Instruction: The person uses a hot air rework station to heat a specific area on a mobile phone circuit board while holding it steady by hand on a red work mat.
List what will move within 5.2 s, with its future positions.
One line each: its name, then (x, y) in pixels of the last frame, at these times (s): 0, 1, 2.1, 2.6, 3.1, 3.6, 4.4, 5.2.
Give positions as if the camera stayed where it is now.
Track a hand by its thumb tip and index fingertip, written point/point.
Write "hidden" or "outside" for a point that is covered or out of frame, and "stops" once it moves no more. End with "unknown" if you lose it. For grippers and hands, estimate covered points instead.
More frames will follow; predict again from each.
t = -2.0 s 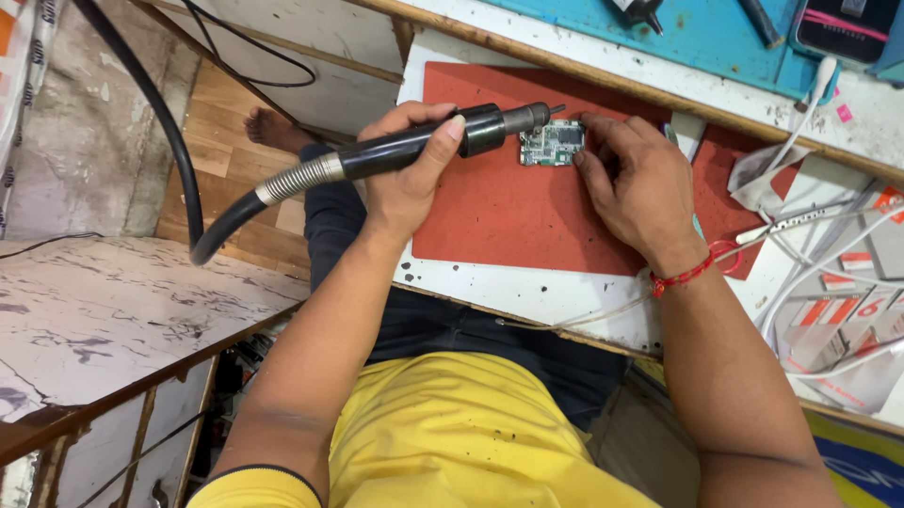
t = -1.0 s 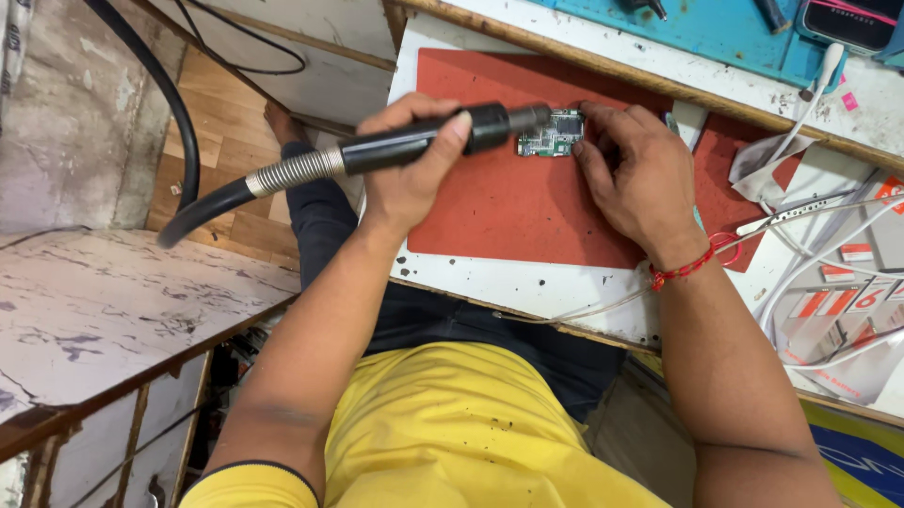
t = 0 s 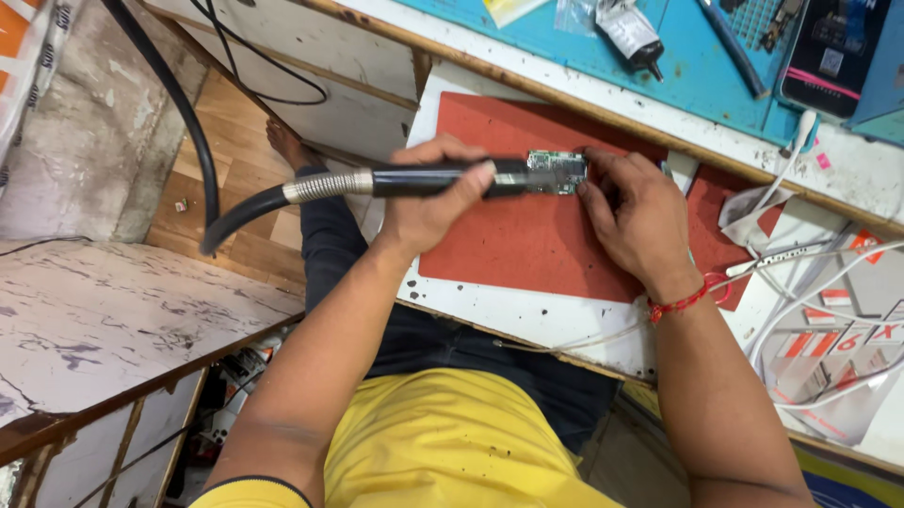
black hot air gun handpiece: (438, 179) (460, 163) (456, 166) (451, 163) (453, 174) (458, 181) (457, 167) (463, 182)
left hand: (486, 167)/(480, 158) (509, 170)/(509, 163) (501, 163)/(494, 154) (500, 153)/(490, 142) (497, 162)/(491, 150) (503, 175)/(495, 158) (507, 165)/(493, 144) (506, 173)/(496, 155)
right hand: (585, 187)/(586, 155) (619, 181)/(619, 171) (595, 177)/(592, 146) (594, 179)/(591, 146) (593, 180)/(588, 150) (601, 180)/(596, 156) (597, 174)/(601, 146) (596, 173)/(601, 134)

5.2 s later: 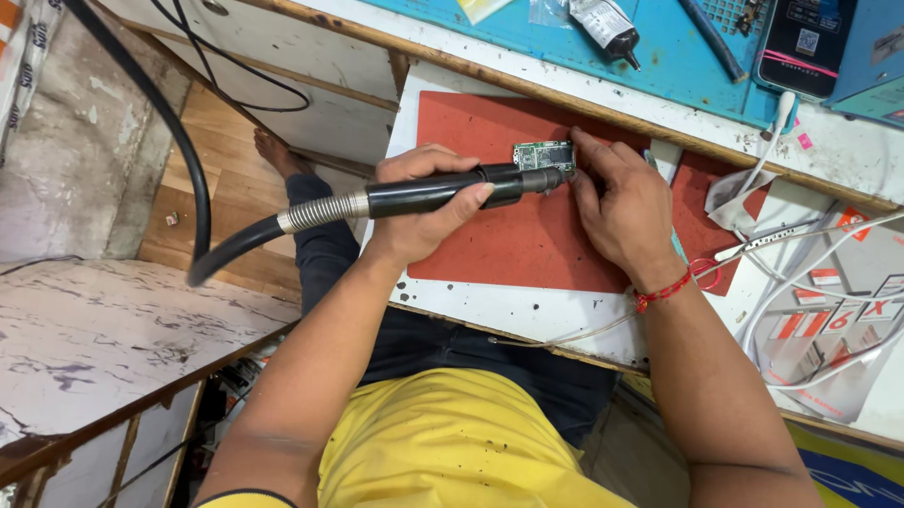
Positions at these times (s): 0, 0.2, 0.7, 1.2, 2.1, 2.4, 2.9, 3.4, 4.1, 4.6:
black hot air gun handpiece: (438, 192) (433, 192) (431, 178) (431, 178) (429, 191) (437, 200) (431, 192) (425, 189) (424, 180) (423, 188)
right hand: (573, 175)/(575, 134) (576, 176)/(572, 142) (576, 175)/(580, 127) (572, 176)/(571, 138) (571, 181)/(570, 145) stops

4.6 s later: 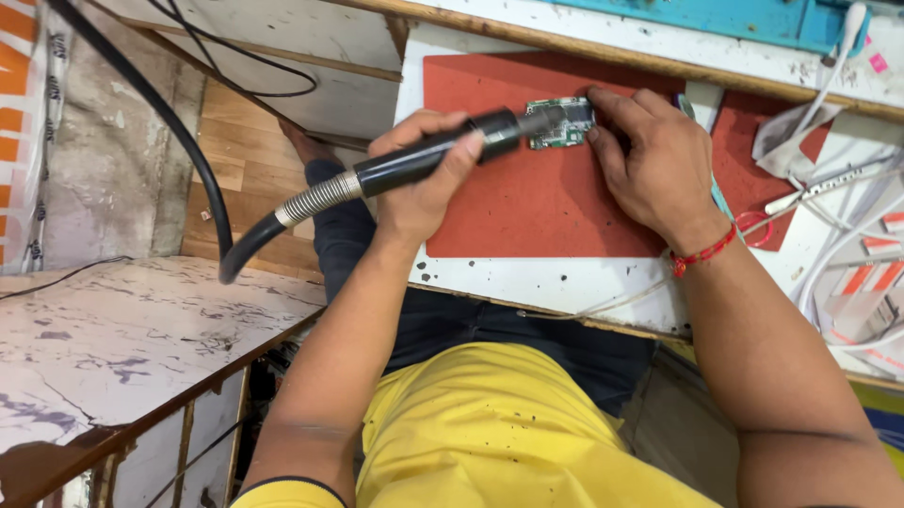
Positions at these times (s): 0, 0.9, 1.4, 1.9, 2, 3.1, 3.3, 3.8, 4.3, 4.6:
black hot air gun handpiece: (429, 157) (427, 151) (440, 172) (432, 162) (422, 148) (440, 167) (431, 166) (430, 165) (428, 157) (440, 177)
left hand: (477, 138)/(467, 121) (477, 136)/(465, 119) (486, 153)/(475, 132) (475, 145)/(469, 128) (472, 138)/(466, 124) (488, 156)/(474, 134) (478, 152)/(466, 128) (476, 154)/(466, 133) (479, 148)/(466, 129) (485, 156)/(471, 136)

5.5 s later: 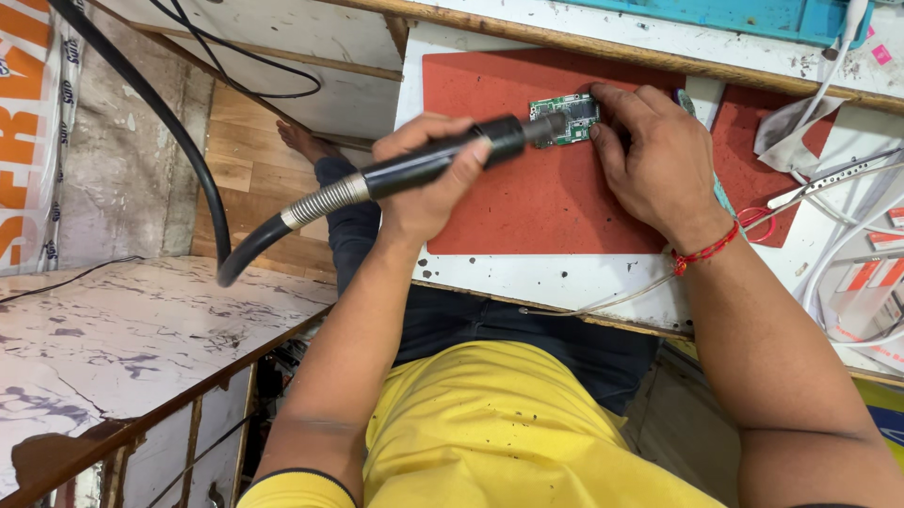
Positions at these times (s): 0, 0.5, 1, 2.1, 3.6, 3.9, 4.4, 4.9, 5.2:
black hot air gun handpiece: (438, 162) (442, 169) (437, 162) (422, 148) (448, 146) (436, 155) (429, 153) (433, 154) (443, 164)
left hand: (483, 143)/(471, 129) (484, 148)/(472, 130) (486, 151)/(475, 134) (463, 123)/(455, 110) (488, 136)/(481, 119) (483, 143)/(473, 126) (475, 140)/(465, 124) (484, 145)/(474, 125) (487, 151)/(477, 132)
right hand: (597, 129)/(595, 88) (596, 129)/(594, 85) (595, 130)/(593, 90) (598, 134)/(597, 89) (593, 128)/(591, 92) (611, 140)/(603, 109) (603, 135)/(598, 102) (598, 135)/(593, 105) (596, 138)/(592, 91)

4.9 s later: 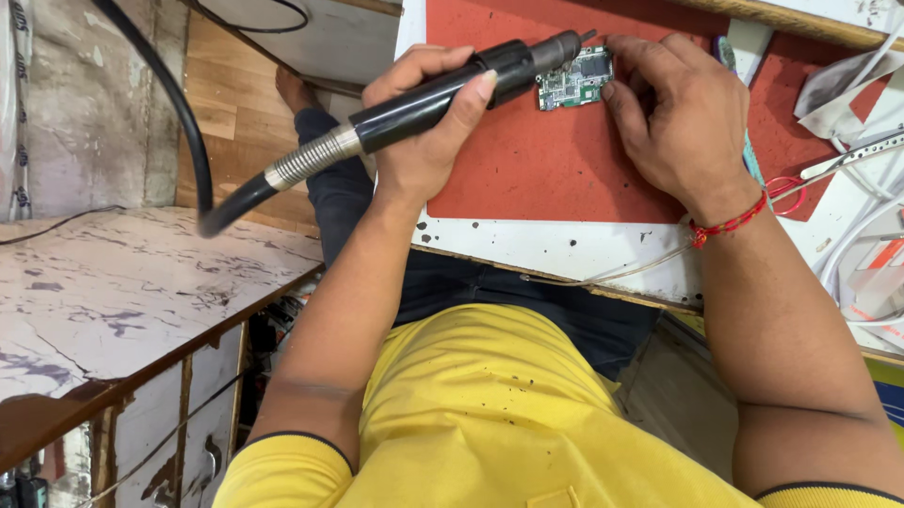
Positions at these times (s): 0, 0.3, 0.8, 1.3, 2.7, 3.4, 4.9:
left hand: (493, 94)/(482, 70) (496, 100)/(485, 79) (488, 92)/(477, 71) (491, 92)/(478, 71) (490, 89)/(479, 69) (482, 90)/(470, 76) (472, 88)/(468, 78)

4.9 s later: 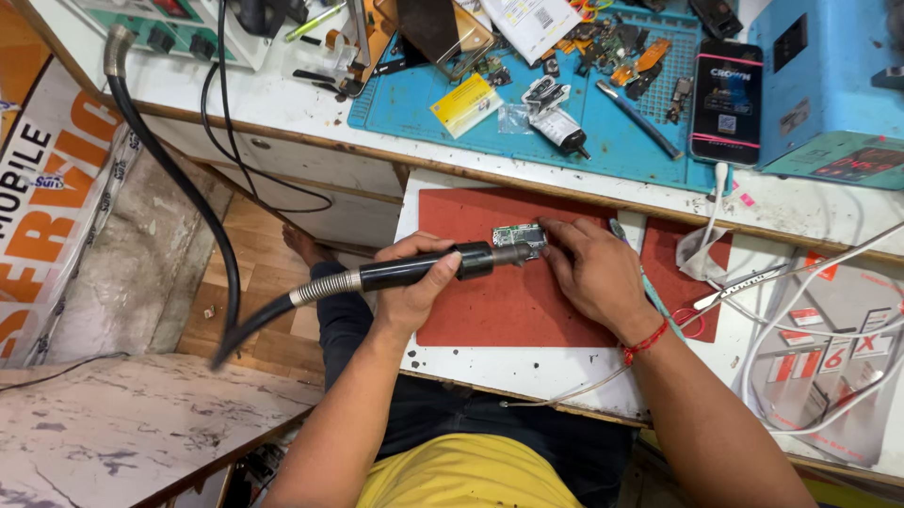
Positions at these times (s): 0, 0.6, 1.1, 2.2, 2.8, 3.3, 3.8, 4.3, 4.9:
black hot air gun handpiece: (421, 268) (408, 252) (417, 264) (404, 254) (417, 268) (410, 269) (402, 260) (410, 260) (402, 261)

